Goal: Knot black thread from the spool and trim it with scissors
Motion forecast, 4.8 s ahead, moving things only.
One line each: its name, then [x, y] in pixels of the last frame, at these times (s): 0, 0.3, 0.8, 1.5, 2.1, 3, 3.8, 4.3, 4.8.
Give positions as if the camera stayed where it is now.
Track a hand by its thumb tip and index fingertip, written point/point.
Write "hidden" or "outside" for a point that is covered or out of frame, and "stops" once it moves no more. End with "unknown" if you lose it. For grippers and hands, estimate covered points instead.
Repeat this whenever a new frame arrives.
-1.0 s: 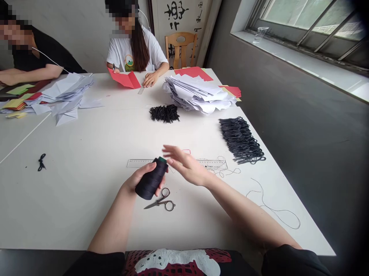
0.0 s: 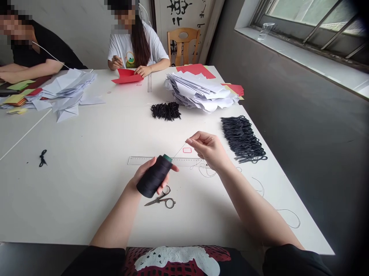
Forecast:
black thread spool with green core: [155, 176] [154, 174] [152, 186] [133, 156] [148, 158] [134, 154] [152, 155] [143, 155] [160, 166]
loose black thread: [202, 163] [207, 163] [211, 160] [208, 169] [205, 165] [199, 164] [201, 165] [201, 163] [208, 163]
left hand: [157, 156]/[176, 171] [156, 154]/[174, 168] [156, 170]/[177, 176] [119, 142]/[136, 146] [136, 149]/[149, 149] [118, 147]/[136, 145] [139, 146]/[153, 147] [129, 143]/[143, 145] [162, 163]/[166, 156]
right hand: [187, 139]/[191, 145] [203, 127]/[208, 134] [235, 111]/[238, 123] [211, 138]/[207, 138] [167, 178]/[164, 185] [199, 159]/[193, 155] [168, 185]/[174, 197] [210, 157]/[213, 173] [169, 185]/[171, 161]

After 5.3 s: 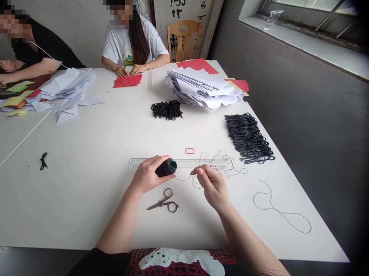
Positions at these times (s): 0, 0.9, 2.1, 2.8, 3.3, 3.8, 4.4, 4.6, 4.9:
black thread spool with green core: [166, 167] [167, 167] [167, 170] [138, 159] [157, 166] [147, 159] [136, 158] [147, 157] [161, 158]
loose black thread: [209, 166] [212, 167] [206, 171] [207, 170] [210, 169] [206, 170] [203, 174] stops
left hand: [174, 175]/[173, 159] [175, 173]/[175, 159] [175, 177]/[174, 162] [128, 143]/[141, 147] [148, 147]/[161, 154] [132, 144]/[145, 150] [118, 145]/[134, 148] [137, 145]/[147, 149] [162, 159]/[164, 150]
right hand: [198, 169]/[191, 177] [185, 173]/[184, 178] [234, 152]/[230, 158] [234, 151]/[228, 157] [169, 189]/[172, 162] [179, 177]/[175, 190] [218, 160]/[209, 152] [190, 172]/[192, 154] [164, 196]/[159, 177]

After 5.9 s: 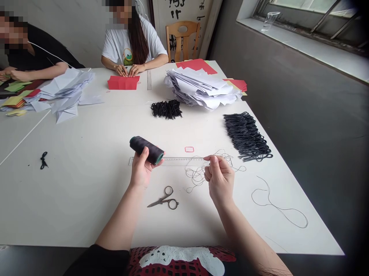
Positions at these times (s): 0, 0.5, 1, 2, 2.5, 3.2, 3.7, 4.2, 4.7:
black thread spool with green core: [147, 151] [135, 150] [165, 162] [169, 164] [132, 152] [164, 160] [162, 161] stops
left hand: [146, 146]/[149, 144] [130, 144]/[139, 141] [173, 168]/[168, 157] [178, 174]/[171, 151] [137, 151]/[138, 139] [173, 165]/[168, 156] [170, 171]/[165, 154] [169, 169]/[164, 156] [167, 165]/[163, 151]
right hand: [214, 156]/[205, 162] [220, 157]/[212, 164] [174, 188]/[171, 162] [172, 182]/[170, 170] [241, 153]/[209, 145] [175, 176]/[170, 158] [198, 141]/[202, 147] [323, 98]/[311, 118] [201, 148]/[194, 136]

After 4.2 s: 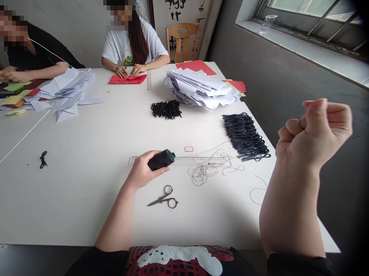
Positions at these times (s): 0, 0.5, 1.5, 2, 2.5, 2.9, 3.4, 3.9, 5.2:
black thread spool with green core: [161, 159] [160, 158] [161, 158] [130, 152] [143, 150] [143, 150] [140, 147] [137, 147] [154, 158]
loose black thread: [206, 169] [203, 172] [208, 168] [209, 168] [217, 165] [212, 166] [207, 168] [210, 168] [212, 167]
left hand: [169, 168]/[164, 156] [167, 164]/[163, 151] [168, 165]/[162, 151] [119, 141]/[130, 144] [135, 145]/[150, 142] [138, 149]/[150, 143] [131, 142]/[143, 140] [128, 142]/[140, 141] [160, 160]/[160, 152]
right hand: [318, 98]/[307, 117] [201, 147]/[194, 136] [259, 109]/[264, 123] [320, 104]/[314, 120] [177, 163]/[173, 143] [177, 152]/[178, 162] [234, 122]/[224, 136] [260, 120]/[240, 141] [251, 111]/[252, 122]

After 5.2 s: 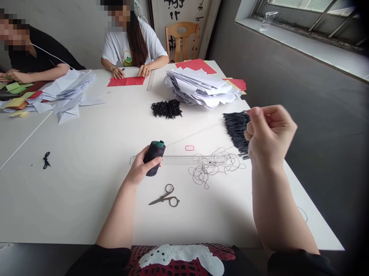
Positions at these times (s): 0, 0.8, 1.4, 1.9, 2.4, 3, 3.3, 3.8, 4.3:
black thread spool with green core: [155, 157] [126, 149] [144, 151] [127, 147] [99, 154] [142, 149] [135, 146] [130, 146] [139, 149]
loose black thread: [212, 166] [212, 166] [214, 164] [206, 166] [206, 165] [210, 162] [203, 166] [212, 163] [211, 165]
left hand: [161, 159]/[161, 151] [118, 140]/[132, 142] [139, 149]/[148, 141] [112, 144]/[127, 137] [82, 148]/[104, 139] [135, 145]/[149, 143] [125, 141]/[141, 142] [119, 141]/[135, 141] [143, 150]/[145, 140]
right hand: [251, 109]/[252, 120] [285, 106]/[263, 124] [167, 169]/[158, 157] [186, 140]/[187, 149] [215, 135]/[213, 132] [163, 169]/[166, 175] [196, 134]/[198, 145] [248, 106]/[240, 122] [194, 145]/[185, 128]

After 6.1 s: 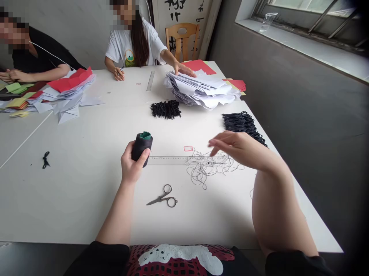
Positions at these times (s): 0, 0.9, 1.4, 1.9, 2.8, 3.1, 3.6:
black thread spool with green core: [142, 149] [160, 155] [145, 150] [123, 150] [133, 148] [138, 148] [131, 150]
left hand: [148, 149]/[143, 145] [165, 160]/[160, 147] [148, 147]/[148, 146] [107, 143]/[125, 143] [125, 144]/[140, 141] [129, 144]/[145, 140] [122, 140]/[136, 143]
right hand: [214, 139]/[213, 146] [204, 124]/[207, 135] [275, 97]/[268, 116] [227, 120]/[221, 135] [189, 133]/[189, 143] [207, 125]/[204, 137] [266, 103]/[256, 120]

